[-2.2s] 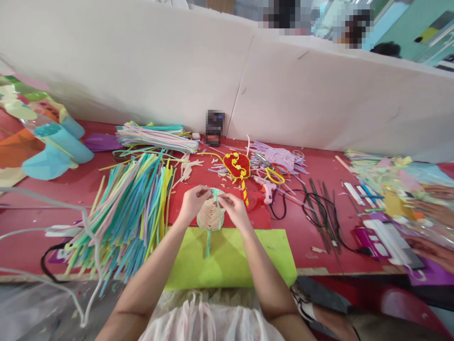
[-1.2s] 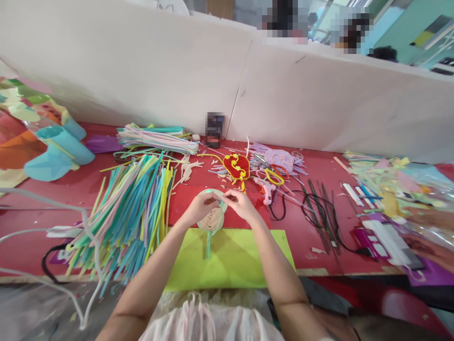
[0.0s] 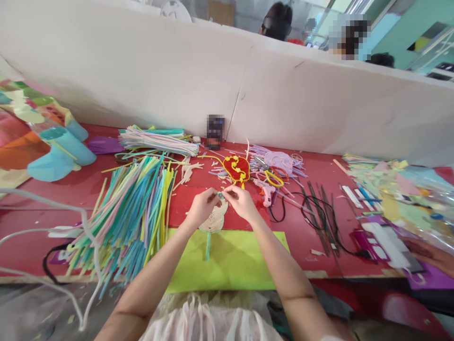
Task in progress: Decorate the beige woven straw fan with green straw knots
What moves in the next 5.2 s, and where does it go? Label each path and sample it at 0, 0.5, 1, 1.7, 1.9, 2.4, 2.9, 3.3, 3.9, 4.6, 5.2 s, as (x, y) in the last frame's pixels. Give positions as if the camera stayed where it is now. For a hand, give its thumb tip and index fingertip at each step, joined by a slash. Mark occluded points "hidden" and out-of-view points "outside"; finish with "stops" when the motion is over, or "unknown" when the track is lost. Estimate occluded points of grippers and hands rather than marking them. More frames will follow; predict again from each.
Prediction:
right hand: (224, 192)/(223, 196) (224, 194)/(224, 196) (224, 198)/(224, 204) (224, 199)/(224, 207) (225, 199)/(225, 207) (226, 201)/(225, 204) (227, 198)/(224, 202) (227, 200)/(225, 203) (222, 201)/(220, 204) (215, 205)/(217, 201) (218, 202)/(218, 204)

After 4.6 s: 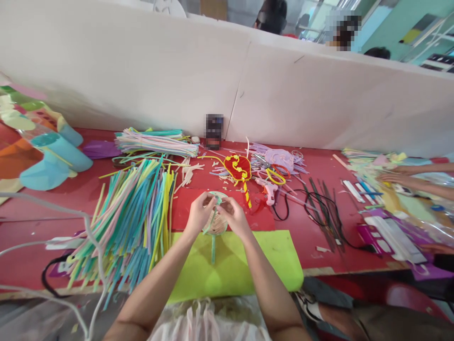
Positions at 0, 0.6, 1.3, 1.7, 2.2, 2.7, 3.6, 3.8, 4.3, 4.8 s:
light green straw knot with tail: (219, 200) (220, 198) (223, 206) (224, 204) (224, 204) (224, 204) (221, 203) (221, 203) (222, 201) (236, 198)
left hand: (216, 198)/(216, 201) (217, 198)/(217, 199) (223, 208)/(224, 208) (224, 210)/(226, 211) (223, 209)/(226, 208) (222, 209)/(225, 209) (218, 201)/(220, 205) (219, 201)/(219, 206) (208, 195)/(213, 197) (203, 201)/(202, 197)
right hand: (219, 207)/(220, 202) (222, 204)/(222, 206) (229, 208)/(228, 213) (227, 205)/(227, 207) (227, 203)/(229, 206) (225, 202)/(228, 207) (226, 204)/(225, 205) (225, 205)/(224, 206) (228, 202)/(228, 203) (238, 200)/(238, 203)

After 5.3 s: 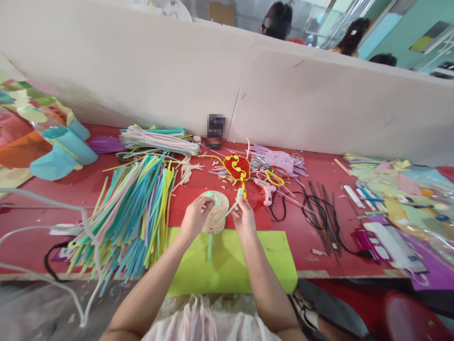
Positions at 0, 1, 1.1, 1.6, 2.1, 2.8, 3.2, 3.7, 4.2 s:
light green straw knot with tail: (240, 194) (222, 199) stops
left hand: (212, 204)/(215, 203) (199, 194)/(200, 197) (200, 194)/(201, 198) (209, 198)/(200, 184) (220, 203)/(222, 202) (218, 200)/(218, 201) (218, 201)/(219, 201) (218, 203)/(220, 206) (217, 202)/(218, 207)
right hand: (239, 198)/(240, 200) (232, 204)/(231, 201) (231, 204)/(230, 200) (229, 202)/(228, 203) (225, 207)/(224, 208) (227, 204)/(224, 205) (225, 205)/(224, 204) (225, 203)/(226, 204) (231, 201)/(227, 202)

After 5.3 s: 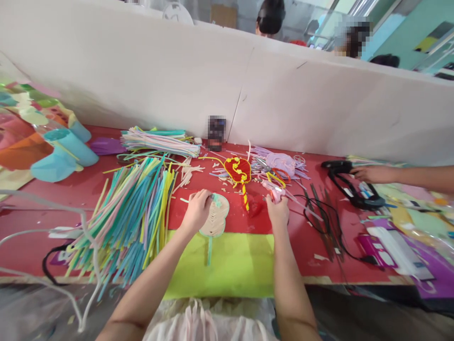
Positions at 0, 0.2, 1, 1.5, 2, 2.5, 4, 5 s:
light green straw knot with tail: (216, 201) (217, 201) (217, 202) (219, 202) (217, 200) (216, 201) (215, 201) (221, 174)
pink hot glue gun: (275, 192) (276, 195) (283, 187) (259, 189) (271, 185) (286, 186) (247, 200) (250, 180)
left hand: (209, 198)/(213, 200) (212, 197)/(215, 200) (212, 199)/(214, 202) (213, 198)/(214, 202) (212, 198)/(213, 203) (210, 198)/(212, 202) (209, 200)/(213, 201) (219, 174)/(221, 178)
right hand: (268, 196)/(278, 198) (267, 199)/(277, 200) (272, 191)/(282, 194) (271, 195)/(274, 191) (275, 192)/(279, 190) (282, 193)/(286, 193) (252, 212)/(253, 202) (251, 192)/(251, 184)

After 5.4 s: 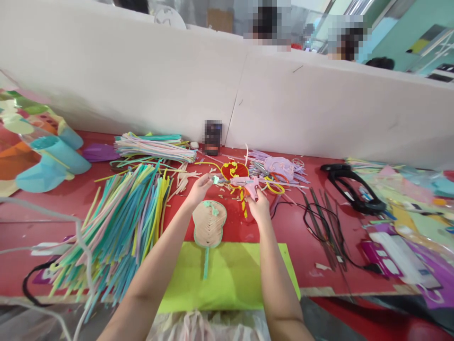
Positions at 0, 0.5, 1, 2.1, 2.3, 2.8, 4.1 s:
light green straw knot with tail: (216, 180) (218, 183) (221, 183) (225, 182) (229, 183) (230, 180) (219, 182)
left hand: (215, 180)/(217, 183) (218, 183)/(218, 186) (221, 183)/(225, 181) (222, 182)/(225, 182) (225, 183)/(229, 183) (227, 181)/(230, 182) (216, 183)/(219, 183)

